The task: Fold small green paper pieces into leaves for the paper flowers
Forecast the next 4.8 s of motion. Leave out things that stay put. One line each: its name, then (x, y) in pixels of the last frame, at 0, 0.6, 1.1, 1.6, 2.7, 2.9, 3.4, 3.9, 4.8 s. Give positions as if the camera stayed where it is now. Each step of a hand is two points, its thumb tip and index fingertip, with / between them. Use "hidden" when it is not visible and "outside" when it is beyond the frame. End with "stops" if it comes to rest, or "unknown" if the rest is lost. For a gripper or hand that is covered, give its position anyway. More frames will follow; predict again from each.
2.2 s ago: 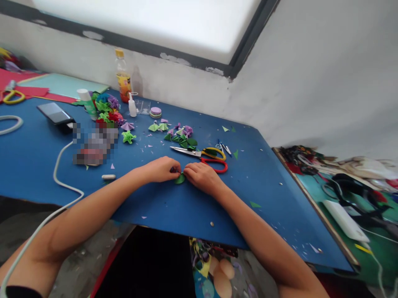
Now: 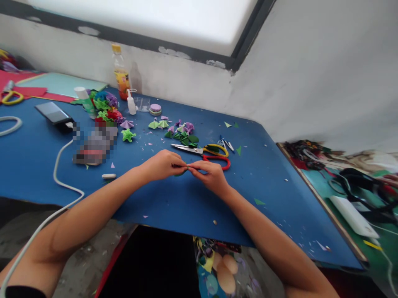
small green paper leaf: (183, 171) (188, 168) (193, 167) (189, 169) (189, 172) (189, 173) (189, 175) (187, 176) (189, 170)
right hand: (190, 169)/(185, 166) (191, 168)/(187, 167) (194, 162)/(194, 162) (191, 164)/(190, 164) (191, 164)/(190, 167) (191, 165)/(189, 168) (189, 167)/(187, 170) (188, 169)/(185, 169) (190, 165)/(187, 164)

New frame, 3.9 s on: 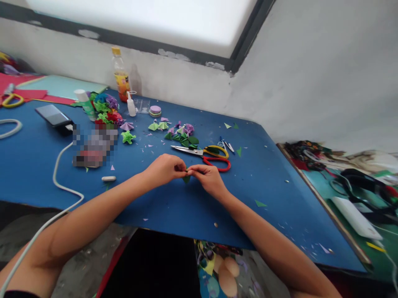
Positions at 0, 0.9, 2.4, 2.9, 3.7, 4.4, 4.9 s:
small green paper leaf: (187, 178) (189, 172) (184, 185) stops
left hand: (185, 173)/(183, 173) (186, 167)/(188, 170) (183, 178)/(185, 176) (180, 180)/(181, 180) (180, 179)/(182, 182) (177, 187)/(180, 182) (185, 178)/(184, 181)
right hand: (187, 171)/(185, 171) (190, 167)/(186, 166) (187, 177)/(183, 173) (187, 178)/(184, 179) (188, 179)/(184, 179) (191, 180)/(190, 180) (188, 177)/(190, 177)

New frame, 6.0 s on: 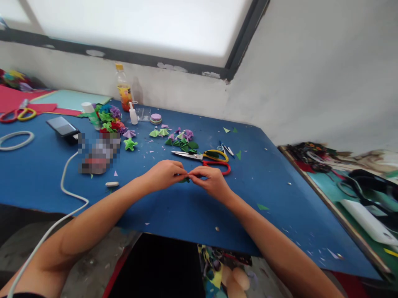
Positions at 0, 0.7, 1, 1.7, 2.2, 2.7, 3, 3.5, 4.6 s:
small green paper leaf: (187, 179) (188, 173) (188, 173) (190, 174) stops
left hand: (186, 175)/(186, 179) (188, 173)/(188, 172) (189, 170)/(188, 172) (188, 174)/(191, 176) (190, 174)/(195, 173) (190, 173)/(193, 173) (191, 174)/(191, 174) (191, 177)/(187, 178) (188, 172)/(188, 173)

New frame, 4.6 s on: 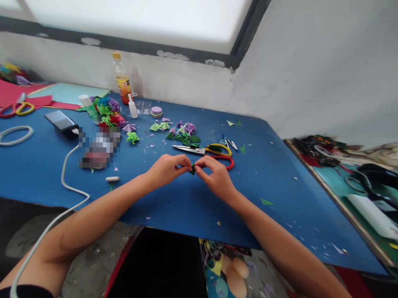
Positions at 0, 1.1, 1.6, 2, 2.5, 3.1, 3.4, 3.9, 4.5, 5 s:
small green paper leaf: (193, 170) (194, 167) (192, 168) (192, 171) (191, 164) (191, 161) (191, 162) (187, 169) (184, 183) (182, 184)
left hand: (190, 167)/(190, 168) (189, 167)/(192, 159) (189, 166)/(194, 159) (190, 169)/(192, 166) (192, 168)/(188, 164) (194, 167)/(193, 158) (192, 164)/(190, 157) (192, 162)/(187, 170) (184, 177)/(184, 180) (179, 178)/(181, 180)
right hand: (196, 166)/(195, 168) (197, 163)/(195, 165) (196, 165)/(194, 166) (194, 167)/(192, 169) (191, 168)/(190, 163) (193, 165)/(192, 159) (192, 168)/(193, 157) (194, 166)/(190, 165) (189, 178)/(186, 180) (189, 180)/(186, 181)

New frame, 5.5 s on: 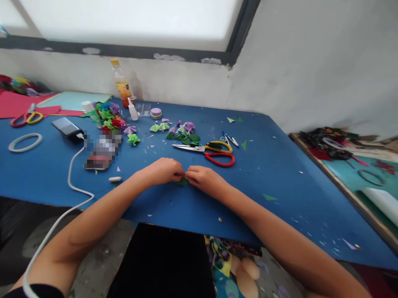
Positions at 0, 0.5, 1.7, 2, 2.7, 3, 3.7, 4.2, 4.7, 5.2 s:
small green paper leaf: (183, 181) (183, 181) (186, 174) (186, 172) (187, 170) (188, 164) (191, 166) (192, 164) (191, 165) (191, 160)
left hand: (179, 176)/(180, 180) (174, 177)/(180, 178) (189, 168)/(187, 173) (188, 167)/(186, 173) (187, 168)/(184, 174) (189, 160)/(190, 164) (189, 162)/(190, 163) (189, 163)/(194, 163) (191, 166)/(191, 166) (188, 160)/(193, 151)
right hand: (187, 177)/(186, 181) (194, 179)/(187, 180) (192, 168)/(192, 169) (192, 167)/(190, 168) (191, 167)/(188, 168) (192, 164)/(190, 163) (193, 164)/(192, 165) (193, 164)/(192, 164) (193, 165)/(190, 164) (194, 162)/(192, 162)

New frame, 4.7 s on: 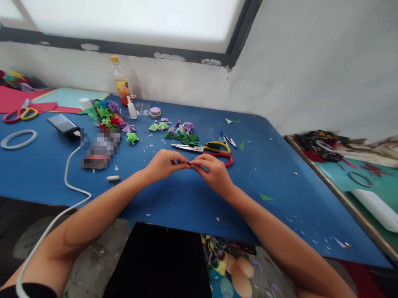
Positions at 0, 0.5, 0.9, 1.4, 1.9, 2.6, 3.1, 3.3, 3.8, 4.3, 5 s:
small green paper leaf: (190, 164) (189, 159) (189, 162) (188, 163) (189, 163) (191, 164) (190, 165) (189, 166) (185, 160) (182, 155) hidden
left hand: (189, 165)/(189, 165) (187, 160)/(191, 150) (189, 162)/(188, 155) (190, 164)/(182, 165) (190, 162)/(184, 163) (193, 163)/(188, 162) (191, 166)/(185, 165) (192, 169)/(185, 167) (193, 170)/(186, 166) (180, 153)/(181, 149) (172, 143)/(171, 134)
right hand: (192, 164)/(189, 164) (193, 161)/(191, 161) (192, 162)/(189, 162) (192, 163)/(189, 164) (194, 162)/(192, 163) (195, 162)/(193, 164) (192, 164)/(190, 164) (191, 166)/(189, 165) (191, 164)/(187, 162) (200, 153)/(199, 148) (213, 148)/(210, 142)

